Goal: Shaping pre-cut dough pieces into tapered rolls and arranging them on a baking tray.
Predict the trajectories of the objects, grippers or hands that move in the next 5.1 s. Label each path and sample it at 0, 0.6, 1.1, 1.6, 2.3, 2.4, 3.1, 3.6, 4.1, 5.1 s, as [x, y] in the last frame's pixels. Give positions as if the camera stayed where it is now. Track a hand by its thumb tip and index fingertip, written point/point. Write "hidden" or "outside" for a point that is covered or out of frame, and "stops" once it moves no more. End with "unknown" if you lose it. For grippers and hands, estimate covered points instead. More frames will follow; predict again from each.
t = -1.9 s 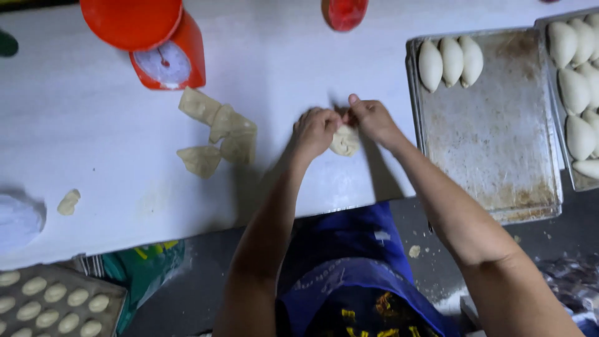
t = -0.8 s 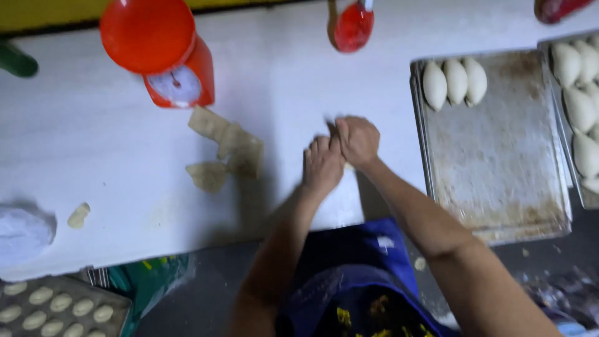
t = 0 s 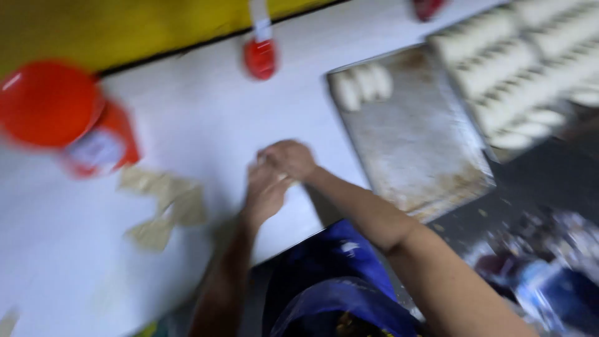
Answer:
pale dough piece: [282, 175] hidden hidden hidden hidden hidden [311, 189] hidden hidden [399, 69]
left hand: [286, 182]/[284, 164] [287, 177]/[275, 150] [292, 178]/[285, 155] [292, 180]/[288, 161] [293, 186]/[288, 163] [293, 186]/[287, 163] [302, 196]/[293, 174] [310, 173]/[304, 159] [299, 166]/[299, 158] [283, 180]/[281, 174]
right hand: [265, 143]/[270, 147] [270, 146]/[277, 150] [282, 151]/[285, 155] [289, 153]/[291, 158] [287, 159]/[293, 162] [287, 157]/[292, 161] [314, 181]/[301, 163] [308, 184]/[295, 158] [311, 161]/[296, 148] [395, 73]/[398, 64]

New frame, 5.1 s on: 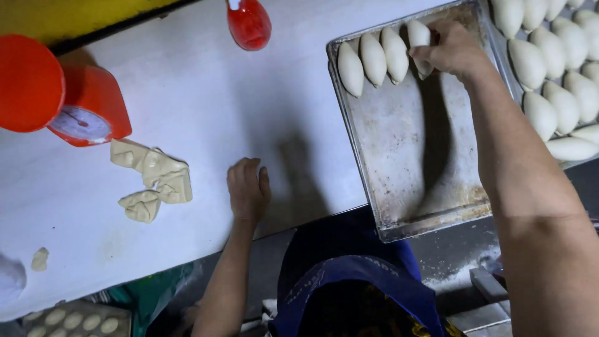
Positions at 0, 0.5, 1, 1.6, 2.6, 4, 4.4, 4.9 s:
pale dough piece: [420, 45] [400, 41] [396, 60] stops
pale dough piece: [140, 206] [140, 206] [145, 204] [229, 199] [265, 167] [271, 167] [274, 168] [270, 172]
left hand: [262, 172]/[261, 166] [259, 178]/[256, 175] [136, 201]/[107, 201] [201, 208]/[207, 187] [256, 176]/[245, 170] [253, 165]/[250, 155] [255, 162]/[248, 149] [257, 174]/[255, 163]
right hand: [410, 53]/[419, 37] [361, 58]/[363, 56] [267, 204]/[265, 185] [217, 217]/[214, 183] [266, 171]/[274, 159] [268, 159]/[263, 146] [268, 159]/[268, 144] [243, 145]/[258, 150]

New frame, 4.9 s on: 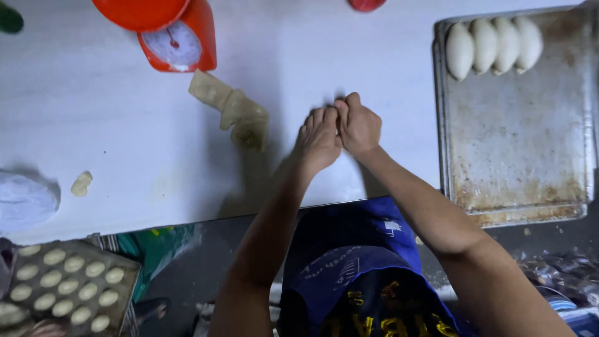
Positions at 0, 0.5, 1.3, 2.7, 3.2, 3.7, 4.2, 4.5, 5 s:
left hand: [345, 139]/[342, 127] [340, 138]/[340, 125] [345, 142]/[343, 129] [350, 146]/[350, 123] [353, 151]/[353, 129] [356, 155]/[352, 128] [350, 158]/[350, 131] [347, 160]/[348, 135] [344, 177]/[345, 150]
right hand: [342, 104]/[348, 114] [341, 102]/[347, 120] [353, 102]/[350, 120] [361, 113]/[358, 119] [363, 116]/[356, 128] [362, 118]/[357, 128] [356, 125]/[357, 132] [349, 131]/[356, 133] [347, 164]/[348, 138]

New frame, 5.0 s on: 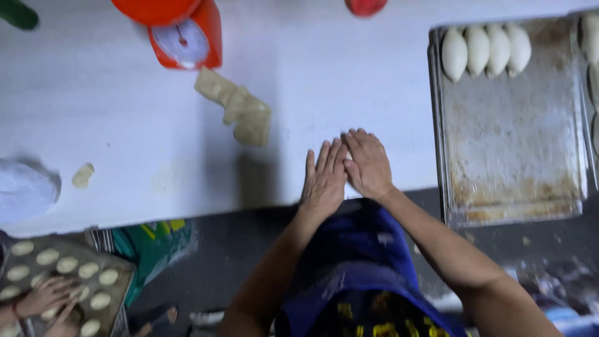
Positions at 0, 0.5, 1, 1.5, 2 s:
left hand: [343, 165]/[344, 138] [368, 134]/[369, 106] [366, 151]/[359, 114] [369, 124]/[374, 106] [324, 109]/[324, 100]
right hand: [346, 150]/[347, 126] [367, 140]/[364, 109] [367, 162]/[361, 123] [377, 129]/[374, 106] [363, 158]/[348, 132]

